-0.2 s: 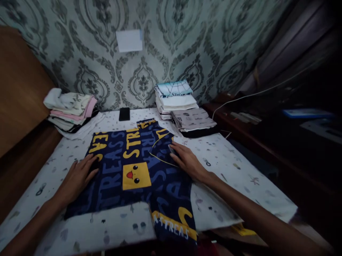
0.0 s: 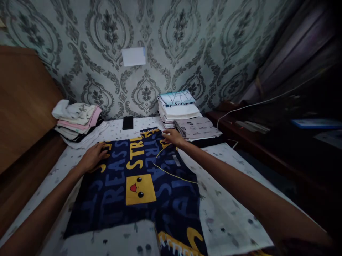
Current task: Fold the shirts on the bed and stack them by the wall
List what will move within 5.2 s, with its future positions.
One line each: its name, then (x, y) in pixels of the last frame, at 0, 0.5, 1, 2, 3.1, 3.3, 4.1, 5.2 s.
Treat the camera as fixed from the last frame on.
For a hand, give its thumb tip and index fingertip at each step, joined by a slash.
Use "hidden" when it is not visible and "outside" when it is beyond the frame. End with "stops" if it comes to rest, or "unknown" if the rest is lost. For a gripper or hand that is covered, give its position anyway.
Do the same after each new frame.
left hand: (106, 151)/(106, 146) (109, 142)/(107, 144) (102, 161)/(104, 163) (99, 161)/(100, 161) (95, 158)/(99, 158) (95, 159)/(99, 159) (134, 157)/(130, 147) (105, 158)/(100, 149)
right hand: (163, 135)/(161, 133) (156, 127)/(157, 128) (172, 165)/(170, 164) (170, 147)/(168, 144) (169, 160)/(165, 161) (168, 162)/(164, 163) (153, 150)/(156, 142) (175, 155)/(174, 145)

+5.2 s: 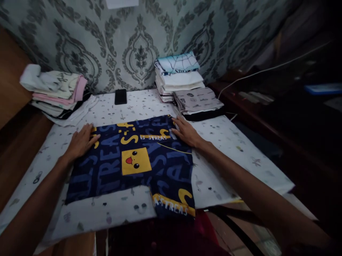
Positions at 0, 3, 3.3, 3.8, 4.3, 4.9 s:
navy shirt with yellow lettering: (136, 158) (133, 144) stops
right hand: (172, 129)/(171, 119) (176, 134)/(178, 137) (171, 133)/(172, 135) (170, 133)/(170, 134) (148, 152)/(142, 142) (147, 153)/(141, 144)

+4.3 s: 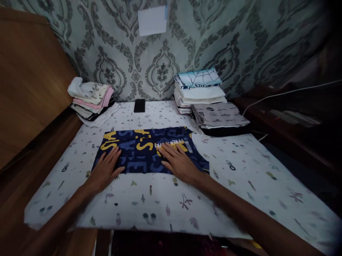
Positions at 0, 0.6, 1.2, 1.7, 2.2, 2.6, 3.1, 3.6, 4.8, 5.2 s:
left hand: (123, 165)/(122, 150) (110, 158)/(107, 146) (114, 144)/(111, 136) (158, 154)/(157, 148) (173, 142)/(169, 139) (172, 142)/(167, 138) (172, 149)/(175, 139) (141, 147)/(142, 142) (112, 124)/(107, 126) (111, 127)/(108, 127)
right hand: (161, 160)/(157, 149) (161, 161)/(155, 151) (164, 163)/(158, 153) (214, 172)/(210, 172) (211, 176)/(206, 170) (213, 175)/(208, 171) (172, 155)/(173, 142) (170, 141)/(170, 131) (163, 136)/(162, 129) (176, 130)/(172, 130)

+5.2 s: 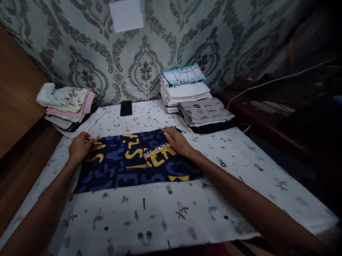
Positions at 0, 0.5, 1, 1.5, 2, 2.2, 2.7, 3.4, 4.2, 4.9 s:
navy shirt with yellow lettering: (136, 159) (136, 158) (135, 158) (135, 157) (135, 160) (136, 158) (137, 159) (138, 158) (143, 157) (139, 161)
left hand: (94, 138)/(92, 137) (151, 153)/(153, 152) (156, 157)/(157, 156) (161, 165)/(162, 154) (162, 166)/(162, 154) (156, 166)/(157, 153) (123, 174)/(119, 173) (84, 183)/(85, 179) (115, 151)/(111, 139) (95, 161)/(93, 149)
right hand: (165, 134)/(161, 133) (176, 146)/(177, 148) (178, 146)/(177, 148) (180, 150)/(181, 153) (170, 176)/(165, 160) (167, 173)/(161, 157) (144, 161)/(142, 148) (144, 161)/(142, 149) (130, 149)/(132, 138) (97, 190)/(99, 166)

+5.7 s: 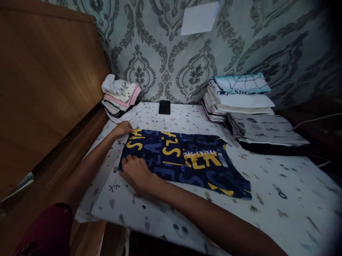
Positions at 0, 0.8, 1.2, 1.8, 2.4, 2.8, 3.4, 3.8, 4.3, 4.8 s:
navy shirt with yellow lettering: (179, 158) (188, 157) (198, 161) (195, 161) (194, 161) (194, 161) (198, 160) (194, 160) stops
right hand: (123, 171)/(125, 166) (150, 163)/(146, 160) (178, 174)/(180, 173) (182, 174)/(180, 168) (183, 175)/(181, 163) (186, 175)/(183, 163) (186, 144)/(180, 138) (173, 139)/(173, 133) (172, 143)/(173, 132) (171, 143)/(172, 133)

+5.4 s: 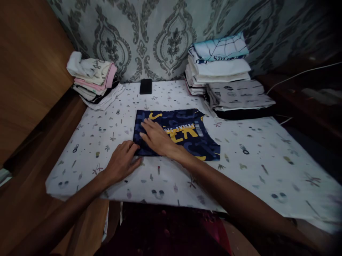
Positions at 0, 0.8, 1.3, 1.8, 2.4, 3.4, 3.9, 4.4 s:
navy shirt with yellow lettering: (174, 135) (174, 135) (174, 135) (174, 135) (177, 134) (203, 133) (206, 137) (195, 137)
left hand: (140, 157)/(140, 151) (130, 158)/(134, 153) (138, 167)/(142, 156) (143, 166)/(133, 162) (135, 141)/(132, 137) (208, 120)/(202, 116) (218, 118)/(208, 114) (215, 124)/(207, 120)
right hand: (141, 132)/(141, 123) (140, 141)/(141, 131) (140, 140)/(139, 131) (139, 141)/(140, 132) (146, 132)/(144, 124) unknown

